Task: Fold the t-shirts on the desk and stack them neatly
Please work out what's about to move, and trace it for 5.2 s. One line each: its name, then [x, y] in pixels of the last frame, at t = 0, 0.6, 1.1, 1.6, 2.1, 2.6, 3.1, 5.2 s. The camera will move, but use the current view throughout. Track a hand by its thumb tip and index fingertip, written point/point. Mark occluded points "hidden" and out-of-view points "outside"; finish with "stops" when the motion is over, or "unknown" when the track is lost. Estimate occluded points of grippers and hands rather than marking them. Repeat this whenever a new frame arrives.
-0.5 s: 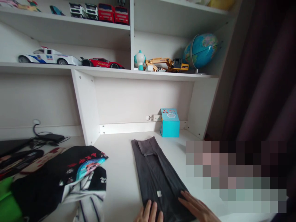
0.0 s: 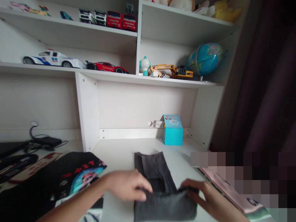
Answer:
dark gray t-shirt with beige print: [161, 188] [154, 172] [157, 166] [164, 177] [169, 182] [163, 187] [220, 192] [233, 180]
left hand: [142, 199]/[149, 202] [139, 152]/[139, 152] [140, 148]/[142, 146] [144, 155]/[150, 151] [153, 179]/[154, 181] [150, 176]/[150, 168] [199, 180]/[192, 163] [79, 151]/[75, 157]
right hand: [182, 177]/[176, 176] [159, 151]/[160, 151] [165, 145]/[165, 143] [174, 167]/[169, 164] [180, 203]/[174, 200] [181, 185]/[178, 182] [235, 179]/[227, 173] [207, 174]/[204, 173]

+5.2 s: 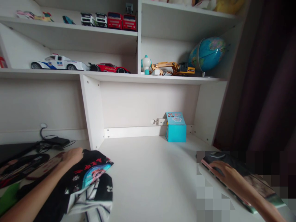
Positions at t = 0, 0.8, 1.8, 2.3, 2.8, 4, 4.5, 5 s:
black t-shirt with colorful round print: [72, 179] [122, 178] [180, 149] [159, 111] [149, 154] stops
left hand: [88, 149]/[84, 154] [148, 193]/[148, 185] [95, 126]/[95, 129] [102, 100]/[110, 97] [139, 198]/[148, 202] [138, 146]/[137, 142] stops
right hand: [211, 168]/[209, 167] [181, 172]/[181, 175] unknown

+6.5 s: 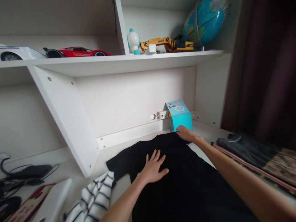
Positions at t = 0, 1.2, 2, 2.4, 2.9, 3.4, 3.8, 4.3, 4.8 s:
black t-shirt with colorful round print: hidden [180, 184] [179, 183] [179, 182] [179, 181] [192, 195] stops
left hand: [166, 167]/[164, 153] [170, 171]/[171, 160] [174, 178]/[175, 165] unknown

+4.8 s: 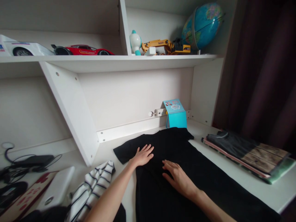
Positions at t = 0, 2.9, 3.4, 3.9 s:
black t-shirt with colorful round print: [182, 176] [189, 173] [186, 170] [177, 185]

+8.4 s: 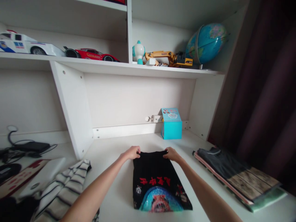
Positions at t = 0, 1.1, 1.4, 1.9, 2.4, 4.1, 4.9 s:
black t-shirt with colorful round print: [158, 182] [161, 195] [161, 182] [156, 180] [176, 196] [264, 194] [264, 194]
white and black striped shirt: [65, 190] [65, 190] [65, 190] [65, 190] [65, 190] hidden [123, 220]
left hand: [139, 157]/[140, 154] [157, 198]/[155, 174] [145, 174]/[148, 163] [135, 165]/[131, 168] [158, 186]/[153, 179] unknown
right hand: [163, 151]/[164, 150] [169, 165]/[165, 155] [176, 178]/[179, 168] [179, 174]/[179, 175] [187, 182]/[186, 179] unknown

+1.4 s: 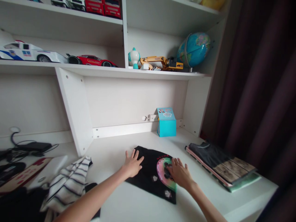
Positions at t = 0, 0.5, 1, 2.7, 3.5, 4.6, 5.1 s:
black t-shirt with colorful round print: [155, 173] [150, 170] [166, 181] [225, 168] stops
white and black striped shirt: [68, 184] [68, 184] [68, 184] hidden [121, 198] [157, 186] [150, 195]
left hand: [142, 166]/[144, 157] [132, 159]/[128, 162] [152, 175]/[148, 170] unknown
right hand: [169, 169]/[172, 161] [171, 165]/[171, 166] [178, 172]/[177, 170] unknown

